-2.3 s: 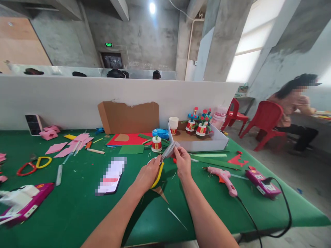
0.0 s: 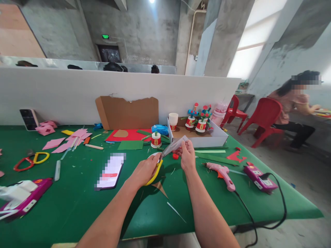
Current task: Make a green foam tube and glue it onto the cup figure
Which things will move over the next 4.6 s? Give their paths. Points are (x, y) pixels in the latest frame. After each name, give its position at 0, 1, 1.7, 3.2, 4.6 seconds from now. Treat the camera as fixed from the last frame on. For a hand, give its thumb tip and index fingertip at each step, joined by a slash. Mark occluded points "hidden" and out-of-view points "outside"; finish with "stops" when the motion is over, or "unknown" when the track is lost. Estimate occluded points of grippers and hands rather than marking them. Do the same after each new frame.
scissors with yellow and red handles: (160, 159) (160, 158) (161, 158) (152, 150) (148, 152)
white and brown cardboard strip: (178, 143) (177, 143) (178, 144) (171, 147) (160, 148)
left hand: (156, 166)/(161, 155) (156, 165)/(161, 155) (157, 164)/(161, 155) (154, 156)/(154, 146) (160, 155)/(154, 147)
right hand: (182, 140)/(181, 142) (181, 140)/(181, 142) (181, 140)/(181, 142) (173, 143)/(173, 145) (160, 150)/(160, 153)

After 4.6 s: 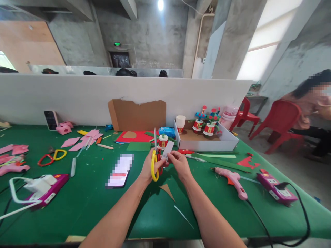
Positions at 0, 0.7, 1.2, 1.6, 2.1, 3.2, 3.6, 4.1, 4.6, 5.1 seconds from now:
scissors with yellow and red handles: (156, 154) (167, 160) stops
white and brown cardboard strip: (168, 150) (187, 144) (184, 144) (184, 145) (184, 145) (181, 147) stops
left hand: (168, 157)/(161, 150) (166, 165)/(168, 157) (166, 164)/(166, 157) (162, 165)/(166, 157) (163, 165)/(166, 159) (162, 165)/(165, 159) (162, 166)/(166, 157) (163, 164)/(165, 158) stops
right hand: (167, 152)/(168, 156) (182, 146)/(183, 146) (179, 147)/(180, 147) (179, 147)/(180, 148) (179, 146)/(180, 147) (181, 146)/(180, 147) (180, 146)/(179, 149) (179, 146)/(178, 148) (179, 146)/(178, 148) (184, 144)/(184, 150)

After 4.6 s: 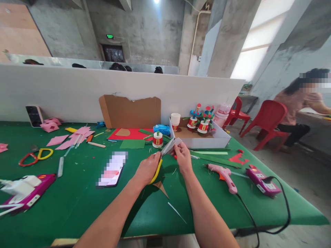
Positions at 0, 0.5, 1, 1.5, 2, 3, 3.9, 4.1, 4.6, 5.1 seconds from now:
scissors with yellow and red handles: (161, 156) (161, 157) (160, 156) (160, 156) (160, 157) (161, 157) (154, 151) (159, 158) (181, 174) (181, 174)
white and brown cardboard strip: (173, 145) (174, 146) (170, 147) (170, 147) (169, 148) (169, 147) (175, 149) (189, 141) (183, 138) (156, 156)
left hand: (156, 161)/(159, 157) (156, 163)/(160, 158) (156, 162)/(159, 155) (155, 163)/(159, 155) (157, 164)/(161, 155) (156, 162)/(160, 157) (151, 158)/(153, 150) (156, 164)/(157, 158) (172, 169)/(177, 167) (158, 152)/(159, 158)
right hand: (174, 143)/(173, 145) (179, 141)/(178, 147) (171, 144)/(170, 149) (173, 144)/(172, 146) (175, 143)/(173, 147) (174, 143)/(172, 147) (183, 141)/(181, 146) (198, 139)/(196, 143) (187, 140)/(188, 144) (163, 153)/(163, 155)

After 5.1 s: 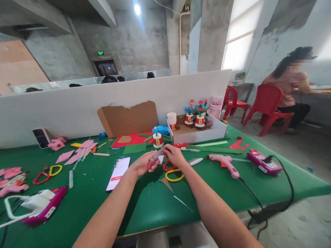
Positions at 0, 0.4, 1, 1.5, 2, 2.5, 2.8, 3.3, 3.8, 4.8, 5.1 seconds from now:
scissors with yellow and red handles: (182, 167) (182, 167) (181, 163) (138, 148) (146, 155) (142, 152) (147, 155) (147, 156) (144, 154) (144, 155) (149, 157)
white and brown cardboard strip: (157, 154) (157, 153) (190, 135) (160, 159) (159, 167) (159, 168) stops
left hand: (158, 150)/(160, 156) (163, 154)/(158, 155) (180, 171)/(183, 160) (142, 149)/(144, 144) (152, 156)/(150, 151) (150, 152)/(149, 150) (153, 156)/(153, 153) (154, 158)/(154, 154) (151, 157)/(151, 152) (152, 157)/(151, 152) (155, 158)/(155, 154)
right hand: (163, 151)/(163, 153) (157, 151)/(156, 155) (193, 132)/(195, 132) (161, 153)/(161, 153) (159, 164)/(161, 163) (161, 164)/(162, 160) (162, 170)/(163, 169) (158, 168)/(160, 165) (160, 171)/(160, 166) stops

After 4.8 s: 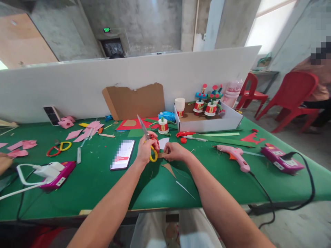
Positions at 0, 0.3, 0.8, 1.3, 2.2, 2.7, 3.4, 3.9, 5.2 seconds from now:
scissors with yellow and red handles: (148, 138) (153, 141) (155, 141) (155, 141) (154, 140) (156, 141) (156, 140) (154, 140) (152, 139)
left hand: (156, 141)/(156, 136) (160, 143)/(160, 139) (162, 144)/(162, 139) (162, 144)/(162, 140) (161, 145)/(161, 140) (161, 145)/(163, 140) (162, 145)/(163, 140) (158, 144)/(160, 140) (167, 145)/(163, 139)
right hand: (166, 158)/(165, 153) (167, 158)/(166, 154) (165, 157)/(167, 152) (165, 158)/(167, 153) (165, 157)/(168, 152) (166, 158)/(168, 152) (167, 158)/(168, 152) (168, 155)/(169, 151) (161, 144)/(164, 138)

